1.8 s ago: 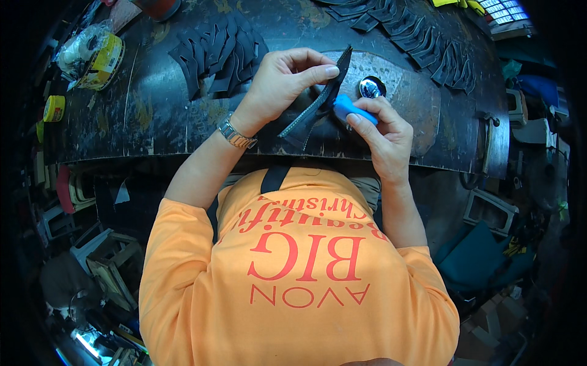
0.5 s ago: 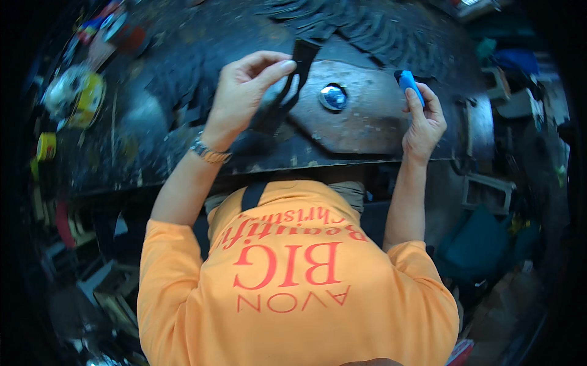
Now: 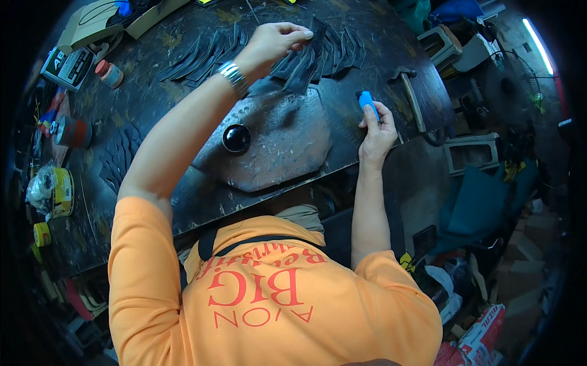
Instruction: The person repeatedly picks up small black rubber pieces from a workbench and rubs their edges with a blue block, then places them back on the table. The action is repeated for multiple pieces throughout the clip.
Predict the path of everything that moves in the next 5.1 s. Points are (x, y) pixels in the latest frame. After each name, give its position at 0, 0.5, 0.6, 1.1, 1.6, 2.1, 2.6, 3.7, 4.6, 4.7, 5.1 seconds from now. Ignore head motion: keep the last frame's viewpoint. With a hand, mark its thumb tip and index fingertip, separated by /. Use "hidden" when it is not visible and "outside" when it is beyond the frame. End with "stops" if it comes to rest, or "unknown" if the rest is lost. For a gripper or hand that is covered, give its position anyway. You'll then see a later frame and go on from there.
blue sponge block with black tip: (367, 103) (365, 105) (366, 104) (367, 89) (213, 153) (202, 173) (187, 181) (205, 192) (247, 134) (246, 133) (211, 148)
black slotted rubber piece: (305, 57) (319, 54) (306, 55) hidden hidden hidden hidden hidden hidden hidden hidden
black slotted rubber piece: hidden hidden hidden (147, 158) (162, 159) (156, 160) (158, 139) (170, 179) (200, 160) stops
left hand: (311, 35)/(308, 35) (321, 32)/(318, 27) (304, 29)/(301, 24) (131, 154)/(131, 149) (159, 141)/(147, 146) (152, 147)/(143, 150) (150, 150)/(153, 147) (149, 165)/(152, 161) (176, 150)/(173, 143) (176, 150)/(174, 142) (181, 152)/(177, 144)
right hand: (369, 107)/(371, 103) (364, 107)/(369, 103) (367, 107)/(372, 103) (366, 96)/(367, 89) (218, 161)/(217, 143) (206, 181)/(204, 165) (195, 188)/(187, 173) (213, 194)/(204, 183) (255, 139)/(250, 129) (254, 136)/(249, 126) (217, 154)/(214, 142)

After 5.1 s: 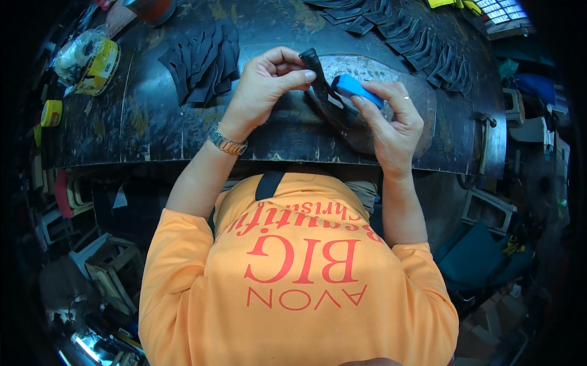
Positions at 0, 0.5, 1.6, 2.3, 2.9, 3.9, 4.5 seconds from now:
blue sponge block with black tip: (355, 91) (352, 102) (389, 80) (362, 79) (367, 73) (339, 111) (328, 119)
black slotted rubber piece: (326, 91) (320, 93) (323, 101) (303, 114) (303, 109) (309, 100) (317, 94)
left hand: (308, 75)/(307, 65) (302, 73)/(301, 63) (302, 117)/(309, 99) (289, 81)/(295, 73) (321, 80)/(323, 79) (321, 68)/(324, 64) (333, 69)/(331, 63)
right hand: (357, 100)/(363, 88) (354, 111)/(359, 99) (401, 91)/(395, 77) (373, 88)/(367, 71) (370, 85)/(371, 70) (337, 120)/(341, 109) (326, 128)/(331, 116)

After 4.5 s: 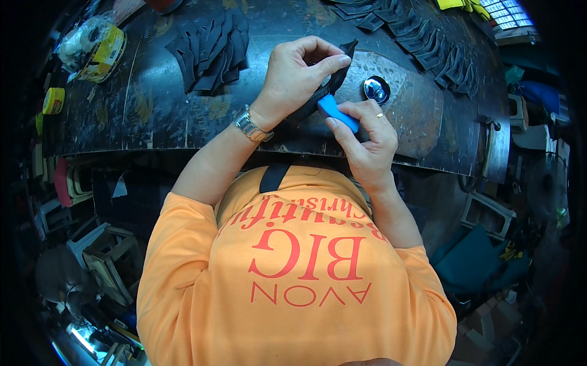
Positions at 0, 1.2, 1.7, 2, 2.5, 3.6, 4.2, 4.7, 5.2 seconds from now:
blue sponge block with black tip: (337, 113) (454, 119) (429, 110) (374, 100) (320, 102) (307, 129) (339, 121) (347, 88) (331, 87)
black slotted rubber piece: (327, 87) (430, 52) hidden hidden hidden hidden hidden hidden hidden
black slotted rubber piece: hidden hidden hidden (233, 48) (240, 45) (309, 78) (290, 98) (308, 81) (303, 83)
left hand: (344, 62)/(341, 57) (441, 37)/(441, 32) (296, 38)/(301, 33) (223, 45)/(225, 39) (246, 48)/(229, 51) (304, 67)/(306, 66) (269, 70)/(301, 59) (291, 67)/(292, 58) (292, 74)/(290, 63)
right hand: (334, 121)/(341, 109) (453, 123)/(459, 125) (430, 123)/(442, 117) (370, 117)/(382, 108) (324, 118)/(328, 95) (316, 139)/(312, 126) (346, 135)/(336, 113) (349, 105)/(356, 91) (336, 100)/(342, 90)

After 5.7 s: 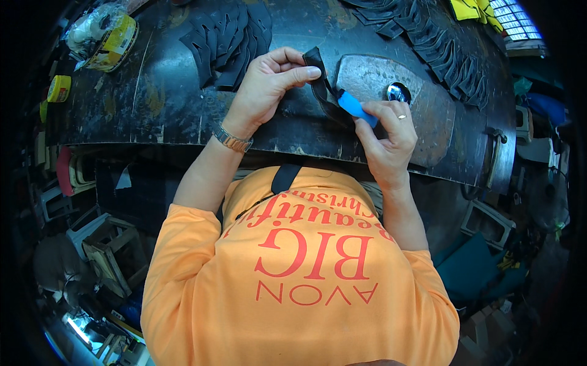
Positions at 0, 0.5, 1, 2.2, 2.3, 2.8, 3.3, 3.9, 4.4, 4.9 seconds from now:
blue sponge block with black tip: (355, 107) (355, 112) (383, 100) (380, 92) (387, 90) (396, 84) (371, 91) (381, 99) (359, 111) (350, 117)
black slotted rubber piece: (325, 89) (321, 89) (320, 85) (319, 77) (321, 77) (342, 113) (327, 135) (321, 117) (320, 110) (324, 106)
left hand: (313, 73)/(309, 64) (308, 69)/(305, 61) (289, 57)/(287, 53) (291, 60)/(290, 54) (288, 60)/(287, 52) (309, 96)/(320, 83) (345, 96)/(349, 98) (338, 89)/(339, 90) (335, 80)/(339, 82) (337, 77)/(339, 76)
right hand: (362, 119)/(366, 110) (364, 122)/(367, 114) (383, 118)/(387, 99) (373, 108)/(382, 95) (381, 105)/(391, 91) (401, 101)/(404, 85) (381, 104)/(377, 87) (384, 115)/(390, 101) (360, 124)/(365, 112) (354, 130)/(355, 120)

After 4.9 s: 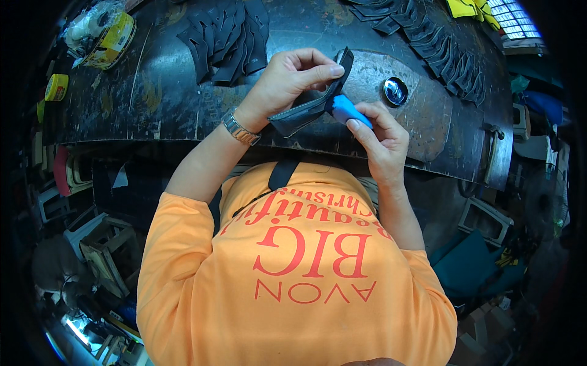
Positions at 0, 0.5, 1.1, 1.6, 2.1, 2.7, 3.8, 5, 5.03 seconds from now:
blue sponge block with black tip: (348, 112) (340, 120) (447, 101) (454, 114) (454, 113) (399, 98) (337, 121) (349, 126) (352, 125)
black slotted rubber piece: (321, 101) (322, 95) (349, 60) (437, 45) hidden hidden hidden hidden hidden
black slotted rubber piece: hidden hidden hidden hidden hidden (244, 41) (318, 71) (309, 88) (308, 87)
left hand: (334, 72)/(336, 71) (338, 72)/(338, 68) (356, 38)/(355, 38) (451, 33)/(444, 29) (389, 3)/(387, 0) (273, 51)/(248, 52) (302, 57)/(303, 61) (291, 59)/(293, 52) (292, 58)/(293, 51)
right hand: (351, 125)/(352, 114) (344, 131)/(347, 119) (445, 110)/(450, 104) (453, 120)/(456, 116) (452, 120)/(456, 115) (398, 113)/(405, 100) (344, 135)/(344, 119) (356, 139)/(354, 122) (358, 137)/(357, 120)

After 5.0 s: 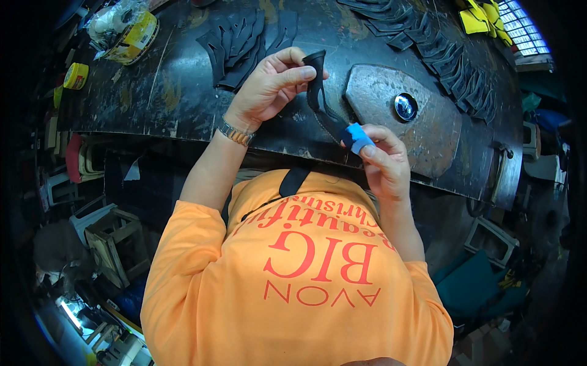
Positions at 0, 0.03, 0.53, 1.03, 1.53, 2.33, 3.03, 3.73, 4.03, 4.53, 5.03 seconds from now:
blue sponge block with black tip: (358, 138) (360, 137) (361, 107) (349, 115) (351, 123) (352, 121) (385, 101) (383, 95) (371, 96) (377, 113) (373, 119)
black slotted rubber piece: (321, 99) (321, 99) (328, 101) (328, 102) (326, 103) (319, 98) (317, 89) (331, 129) (324, 135) (328, 115) (325, 113)
left hand: (306, 70)/(308, 64) (307, 70)/(308, 63) (322, 77)/(318, 65) (321, 77)/(315, 66) (323, 79)/(317, 67) (308, 72)/(303, 61) (296, 70)/(287, 59) (318, 99)/(326, 92) (350, 113)/(351, 111) (345, 92)/(344, 90) (346, 91)/(345, 89)
right hand: (364, 151)/(363, 134) (365, 149)/(365, 132) (363, 120)/(369, 108) (355, 126)/(359, 115) (362, 133)/(362, 123) (359, 133)/(363, 120) (385, 115)/(388, 101) (391, 109)/(391, 91) (380, 109)/(378, 89) (376, 127)/(383, 113) (371, 129)/(379, 116)

